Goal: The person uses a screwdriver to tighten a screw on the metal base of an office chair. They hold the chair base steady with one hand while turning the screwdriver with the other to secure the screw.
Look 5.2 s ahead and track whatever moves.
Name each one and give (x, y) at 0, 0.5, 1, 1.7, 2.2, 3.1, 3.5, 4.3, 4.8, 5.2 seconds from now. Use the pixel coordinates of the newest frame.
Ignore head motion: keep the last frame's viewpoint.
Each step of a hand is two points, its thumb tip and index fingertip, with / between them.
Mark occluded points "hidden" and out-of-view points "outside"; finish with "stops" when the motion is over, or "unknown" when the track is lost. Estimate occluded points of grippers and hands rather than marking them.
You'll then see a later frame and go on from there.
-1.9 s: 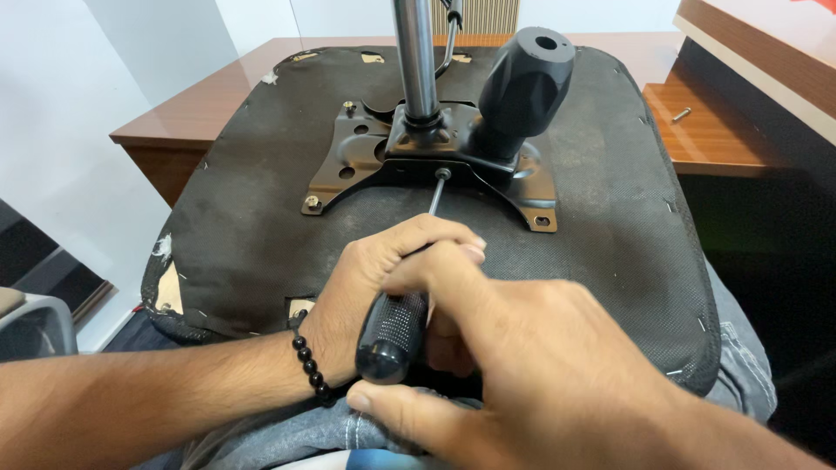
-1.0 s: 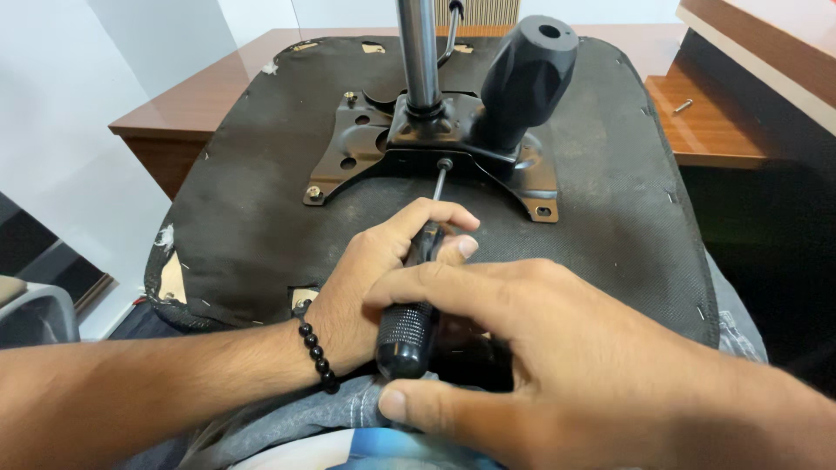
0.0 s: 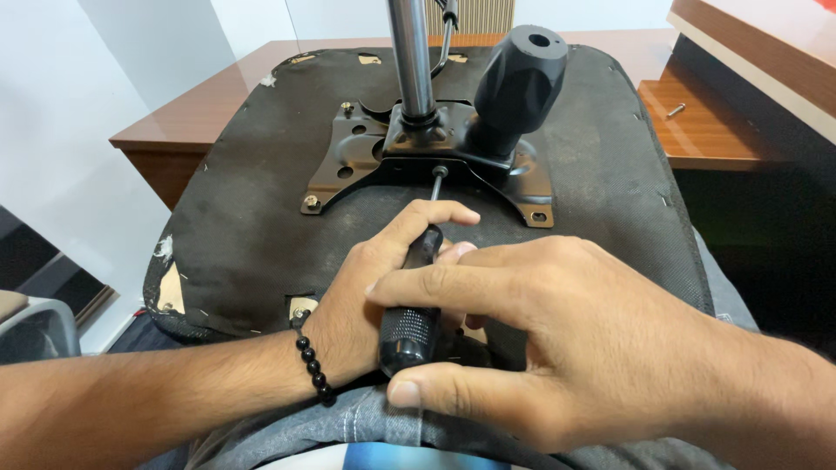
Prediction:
left hand: (467, 263)/(474, 219) (465, 263)/(467, 195) (465, 270)/(457, 228) (468, 268)/(467, 224) (468, 275)/(469, 202) (462, 269)/(464, 214) (453, 296)/(459, 212) (468, 279)/(463, 206) (468, 304)/(464, 202) (470, 270)/(446, 222)
right hand: (410, 405)/(388, 305) (385, 400)/(353, 328) (369, 400)/(371, 293) (382, 415)/(390, 302) (378, 412)/(388, 293) (389, 403)/(394, 289) (379, 416)/(411, 296) (387, 410)/(361, 320) (395, 372)/(367, 282) (386, 411)/(359, 322)

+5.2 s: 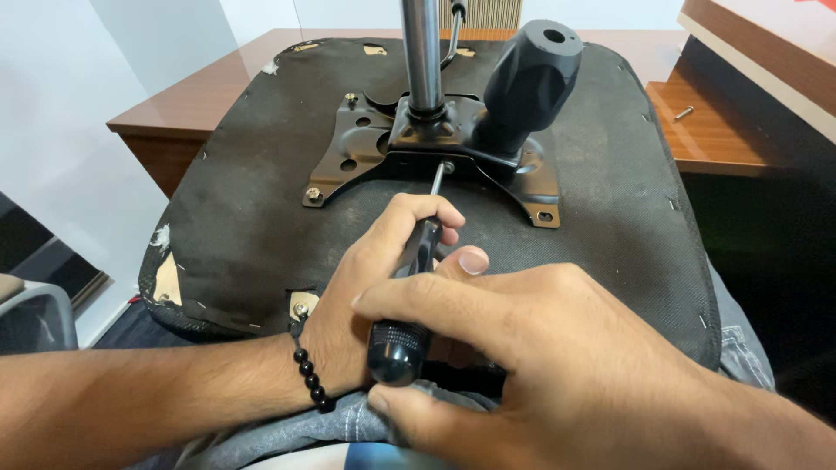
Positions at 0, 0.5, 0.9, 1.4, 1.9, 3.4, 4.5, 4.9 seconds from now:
black-handled screwdriver: (414, 272) (414, 278) (423, 286) (417, 280) (417, 277) (416, 281) (418, 288) (421, 288)
left hand: (480, 269)/(455, 220) (469, 255)/(440, 174) (478, 263)/(441, 170) (462, 264)/(434, 177) (453, 266)/(444, 161) (454, 288)/(455, 170) (459, 236)/(458, 185) (457, 239)/(450, 185)
right hand: (394, 411)/(368, 320) (390, 423)/(359, 317) (412, 424)/(378, 332) (403, 421)/(374, 323) (393, 399)/(371, 282) (391, 398)/(387, 276) (390, 416)/(374, 287) (395, 413)/(392, 298)

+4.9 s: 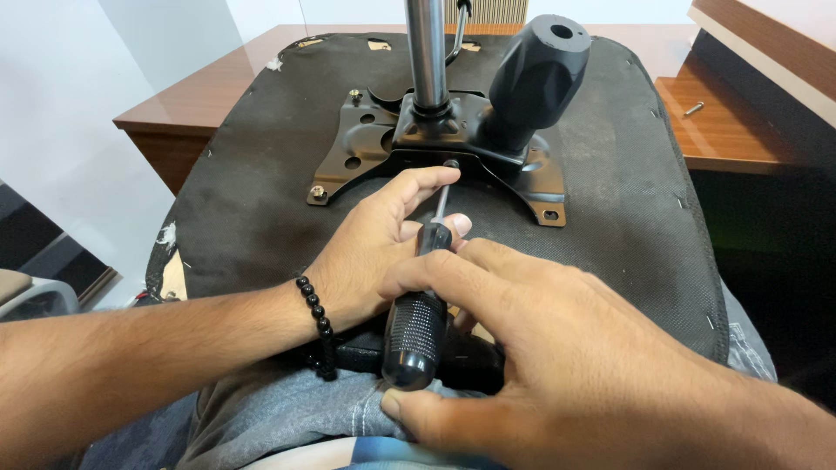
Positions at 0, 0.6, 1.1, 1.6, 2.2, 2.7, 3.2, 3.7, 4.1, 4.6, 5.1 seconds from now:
black-handled screwdriver: (426, 285) (452, 278) (420, 275) (441, 255) (432, 273) (420, 270) (422, 282) (406, 267) (412, 305) (442, 295) (433, 296)
left hand: (464, 234)/(456, 179) (466, 293)/(496, 238) (480, 307)/(490, 230) (475, 277)/(463, 187) (466, 294)/(485, 231) (465, 296)/(470, 201) (463, 270)/(472, 181) (453, 264)/(458, 181) (468, 301)/(488, 224) (459, 266)/(477, 208) (469, 266)/(485, 206)
right hand: (400, 413)/(396, 294) (432, 301)/(506, 300) (403, 378)/(393, 252) (415, 338)/(478, 249) (393, 348)/(494, 330) (417, 364)/(390, 293) (436, 358)/(391, 250) (426, 349)/(394, 247) (453, 370)/(385, 282) (427, 367)/(402, 267) (436, 364)/(414, 272)

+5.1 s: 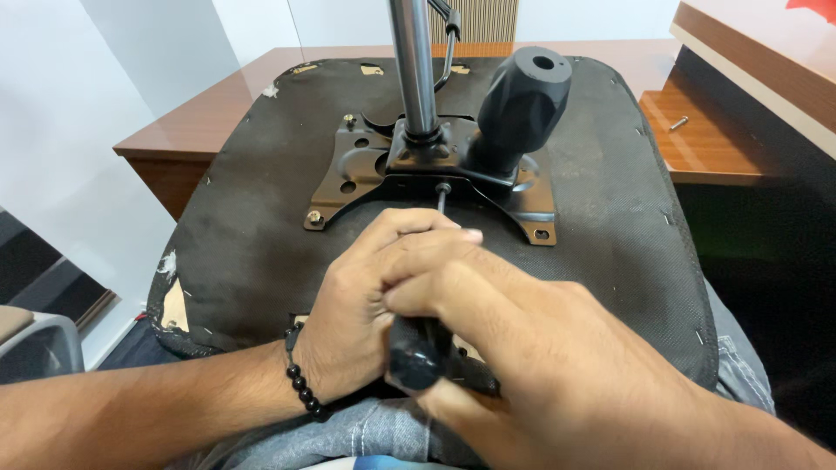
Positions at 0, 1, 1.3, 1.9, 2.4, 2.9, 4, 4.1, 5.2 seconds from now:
black-handled screwdriver: (422, 324) (432, 330) (419, 325) (432, 313) (425, 308) (422, 309) (431, 298) (433, 292) (449, 319)
left hand: (458, 293)/(470, 235) (456, 291)/(468, 230) (453, 302)/(462, 237) (460, 295)/(466, 243) (459, 303)/(461, 237) (461, 316)/(464, 253) (460, 281)/(433, 204) (461, 279)/(438, 208) (469, 247)/(447, 324)
right hand: (425, 391)/(402, 303) (409, 411)/(397, 310) (388, 420)/(404, 316) (386, 413)/(416, 306) (381, 420)/(417, 314) (379, 413)/(422, 305) (398, 329)/(429, 329) (410, 315)/(404, 339) (442, 275)/(423, 349)

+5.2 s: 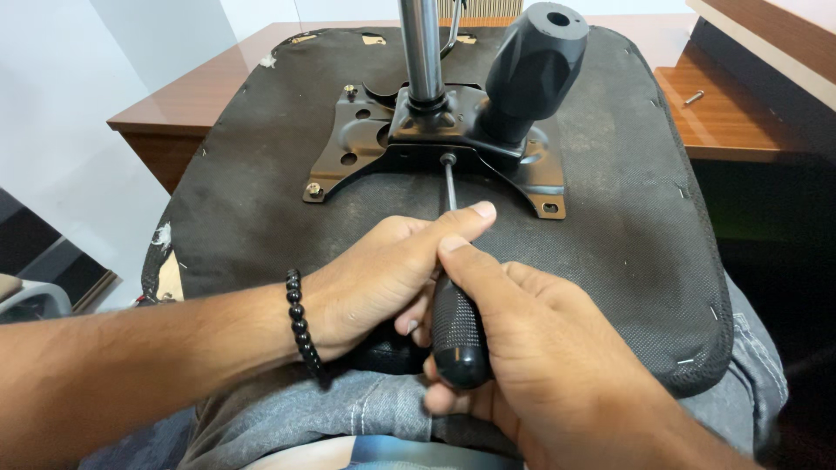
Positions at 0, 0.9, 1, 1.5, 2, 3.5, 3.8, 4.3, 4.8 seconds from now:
left hand: (478, 212)/(454, 292) (491, 230)/(457, 308) (493, 230)/(462, 306) (485, 213)/(451, 298) (490, 219)/(442, 302) (483, 223)/(459, 294) (484, 221)/(454, 295) (490, 220)/(453, 302) (483, 216)/(441, 299)
right hand: (449, 241)/(429, 318) (468, 259)/(429, 341) (452, 264)/(433, 336) (444, 249)/(431, 320) (477, 259)/(442, 337) (418, 281)/(447, 327) (436, 260)/(440, 321) (449, 255)/(447, 329) (446, 257)/(438, 318)

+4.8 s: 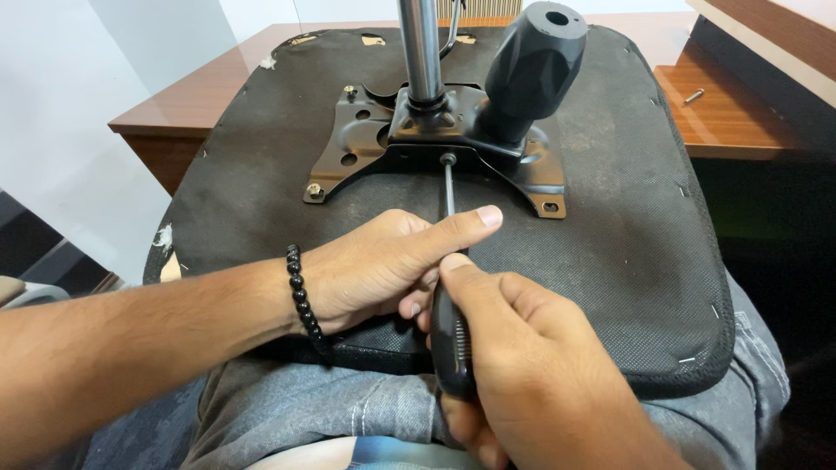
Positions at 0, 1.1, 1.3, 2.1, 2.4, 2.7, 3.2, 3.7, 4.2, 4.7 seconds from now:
black-handled screwdriver: (451, 290) (463, 281) (461, 281) (458, 288) (450, 277) (455, 288) (459, 291) (455, 279) (433, 283) (444, 291)
left hand: (483, 216)/(441, 299) (488, 222)/(458, 304) (488, 227)/(458, 306) (484, 220)/(454, 298) (479, 217)/(458, 295) (488, 220)/(442, 301) (496, 231)/(433, 317) (488, 228)/(444, 322) (480, 202)/(421, 295) (483, 215)/(419, 304)
right hand: (446, 257)/(438, 318) (420, 252)/(441, 325) (425, 277)/(458, 330) (453, 252)/(440, 325) (410, 285)/(447, 337) (456, 252)/(440, 334) (473, 267)/(443, 344) (413, 280)/(432, 329) (443, 261)/(405, 314) (451, 263)/(417, 327)

